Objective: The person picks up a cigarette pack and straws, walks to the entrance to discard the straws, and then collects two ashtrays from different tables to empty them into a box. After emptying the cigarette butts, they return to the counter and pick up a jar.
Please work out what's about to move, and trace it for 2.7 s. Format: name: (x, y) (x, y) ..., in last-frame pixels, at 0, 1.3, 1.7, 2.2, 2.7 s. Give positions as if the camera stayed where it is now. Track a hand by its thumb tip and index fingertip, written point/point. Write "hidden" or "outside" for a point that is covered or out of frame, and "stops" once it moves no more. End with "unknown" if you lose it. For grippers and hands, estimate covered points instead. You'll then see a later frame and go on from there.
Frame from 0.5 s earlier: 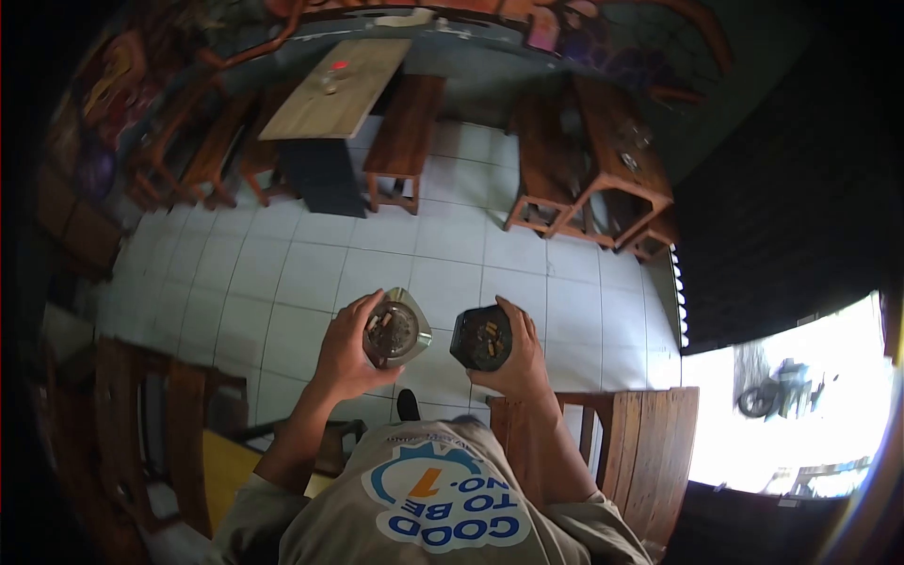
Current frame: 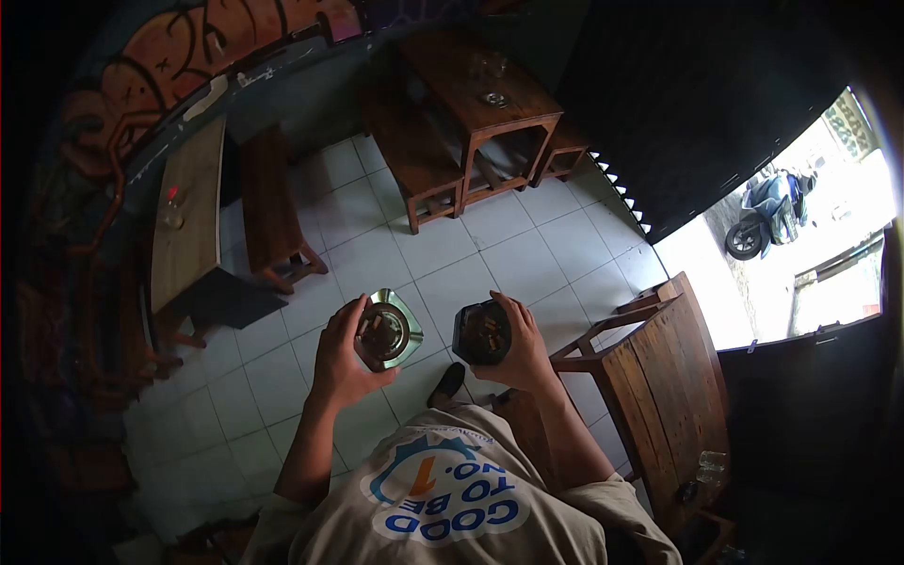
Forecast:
clear square glass ashtray: (386, 331) (633, 173) (663, 164) (718, 168) (758, 191)
dark faceted ashtray: (482, 333) (660, 235) (687, 206) (738, 207) (771, 233)
left hand: (391, 369)/(363, 296) (616, 182)/(640, 158) (651, 171)/(667, 149) (707, 169)/(722, 160) (751, 191)/(762, 185)
right hand: (480, 363)/(495, 292) (642, 241)/(681, 234) (677, 211)/(702, 205) (728, 207)/(749, 211) (763, 232)/(779, 236)

